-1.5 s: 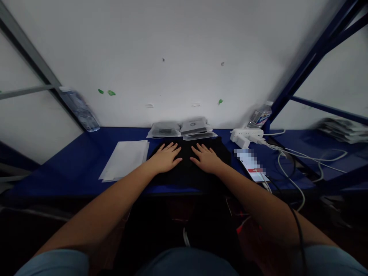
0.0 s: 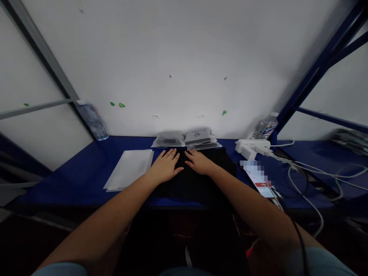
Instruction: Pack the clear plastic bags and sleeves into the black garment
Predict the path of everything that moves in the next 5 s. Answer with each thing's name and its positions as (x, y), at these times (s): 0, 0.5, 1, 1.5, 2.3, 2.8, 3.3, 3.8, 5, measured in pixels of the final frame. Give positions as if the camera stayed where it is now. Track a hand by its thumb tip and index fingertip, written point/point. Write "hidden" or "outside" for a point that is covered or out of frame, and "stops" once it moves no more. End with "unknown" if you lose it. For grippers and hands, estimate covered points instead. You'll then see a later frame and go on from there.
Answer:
frosted plastic zip bag with label: (169, 140) (169, 140) (168, 138) (168, 136) (175, 146) (178, 148) (176, 148) (176, 148) (180, 147)
left hand: (182, 168)/(180, 155) (180, 154)/(178, 147) (174, 143)/(178, 138) (173, 139)/(176, 132) (178, 146)/(185, 141) (182, 153)/(187, 145) (192, 156)/(194, 152) (191, 154)/(193, 153) (180, 148)/(183, 149)
right hand: (185, 163)/(185, 152) (187, 160)/(184, 150) (188, 160)/(182, 154) (188, 159)/(183, 155) (194, 152)/(194, 148) (195, 155)/(196, 156) (195, 156)/(195, 157) (194, 153)/(197, 158) (195, 150)/(200, 154)

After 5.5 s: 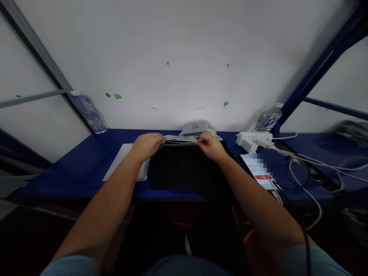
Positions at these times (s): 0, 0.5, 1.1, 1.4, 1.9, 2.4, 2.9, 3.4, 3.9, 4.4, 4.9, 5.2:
frosted plastic zip bag with label: (178, 140) (178, 140) (178, 140) (180, 142) (177, 141) (183, 143) (177, 144) (171, 146) (168, 148) stops
black garment: hidden hidden hidden hidden (175, 147) (179, 150) (183, 153) (186, 153) (184, 152) (183, 155) stops
left hand: (162, 141)/(165, 141) (160, 141)/(161, 142) (165, 143)/(166, 139) (170, 144)/(174, 142) (170, 139)/(172, 139) (184, 151)/(184, 151) (161, 151)/(169, 137) (149, 149)/(158, 144) (148, 153)/(159, 146) (170, 164)/(179, 157) (169, 164)/(176, 163) (171, 163)/(178, 160)
right hand: (196, 143)/(201, 146) (196, 142)/(202, 145) (196, 143)/(201, 145) (194, 150)/(196, 148) (180, 158)/(173, 152) (184, 153)/(180, 152) (195, 150)/(180, 141) (196, 152)/(177, 145) (196, 153)/(176, 144) (189, 153)/(174, 147) stops

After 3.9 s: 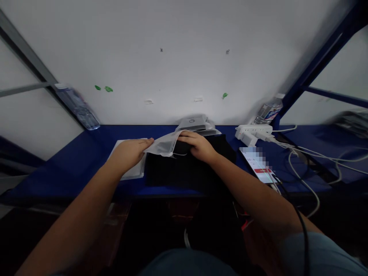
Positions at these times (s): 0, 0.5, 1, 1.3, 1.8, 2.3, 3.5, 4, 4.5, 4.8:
frosted plastic zip bag with label: (164, 144) (164, 143) (161, 143) (162, 143) (162, 143) (162, 144) (139, 145) (134, 154) (130, 154) (128, 154)
black garment: (181, 148) (180, 150) (178, 149) (178, 149) (177, 150) (177, 150) (172, 148) (171, 156) stops
left hand: (144, 150)/(155, 142) (166, 160)/(175, 153) (166, 161)/(173, 160) (168, 159)/(175, 156) (171, 161)/(175, 159) (170, 163)/(172, 157) (117, 152)/(124, 140) (116, 167)/(124, 159) unknown
right hand: (193, 148)/(173, 140) (186, 148)/(170, 142) (188, 148)/(171, 140) (187, 148)/(170, 142) (185, 148)/(170, 143) (186, 148)/(170, 143) (193, 147)/(173, 141) (189, 157)/(170, 154) (188, 151)/(173, 152) (178, 154)/(167, 147)

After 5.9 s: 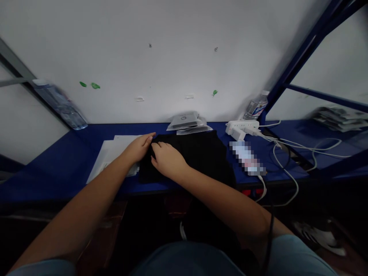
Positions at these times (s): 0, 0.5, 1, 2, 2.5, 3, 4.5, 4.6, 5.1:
black garment: (162, 151) (173, 150) (180, 153) (187, 153) (186, 153) (184, 153) (184, 154) stops
left hand: (153, 136)/(156, 134) (160, 147)/(162, 139) (171, 168)/(176, 149) (155, 159)/(170, 151) (167, 160)/(173, 148) (168, 146)/(169, 139) (155, 154)/(157, 153) (154, 169)/(155, 170) (163, 139)/(162, 136)
right hand: (153, 156)/(152, 147) (195, 146)/(190, 132) (184, 156)/(191, 143) (220, 146)/(229, 130) (201, 155)/(202, 145) (191, 150)/(192, 140) (209, 148)/(205, 146) (211, 159)/(206, 158) (199, 143)/(199, 139)

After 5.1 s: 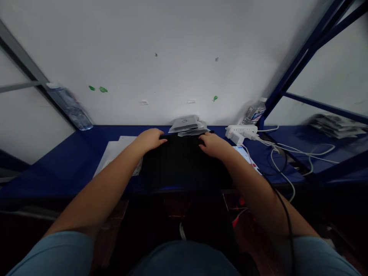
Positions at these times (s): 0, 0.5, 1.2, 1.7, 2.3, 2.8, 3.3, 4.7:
left hand: (165, 141)/(164, 138) (160, 137)/(161, 137) (178, 156)/(177, 146) (178, 157)/(177, 146) (179, 157)/(177, 146) (178, 157)/(176, 146) (183, 133)/(181, 123) (177, 129)/(184, 122)
right hand: (200, 146)/(199, 142) (201, 137)/(199, 138) (187, 154)/(187, 142) (186, 155)/(188, 144) (186, 155)/(188, 143) (187, 154)/(188, 143) (187, 153)/(185, 144) (188, 153)/(185, 145)

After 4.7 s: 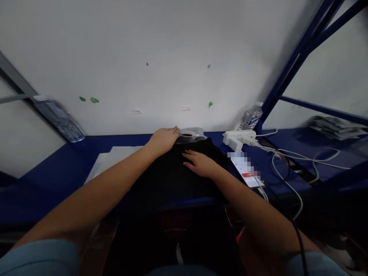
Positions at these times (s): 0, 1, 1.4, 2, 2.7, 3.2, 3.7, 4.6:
frosted zip bag with round logo and dark contents: (179, 134) (170, 146) (169, 146) (169, 146) (171, 147) stops
left hand: (172, 138)/(179, 130) (184, 158)/(188, 146) (189, 157)/(191, 152) (184, 155)/(189, 151) (177, 151)/(183, 147) (173, 150)/(179, 148) (176, 152)/(174, 150) (178, 155)/(177, 152)
right hand: (184, 163)/(181, 154) (190, 154)/(191, 157) (189, 156)/(190, 159) (189, 155)/(194, 158) (192, 151)/(195, 156) (192, 151)/(196, 154) (192, 152)/(191, 151) (183, 155)/(182, 155)

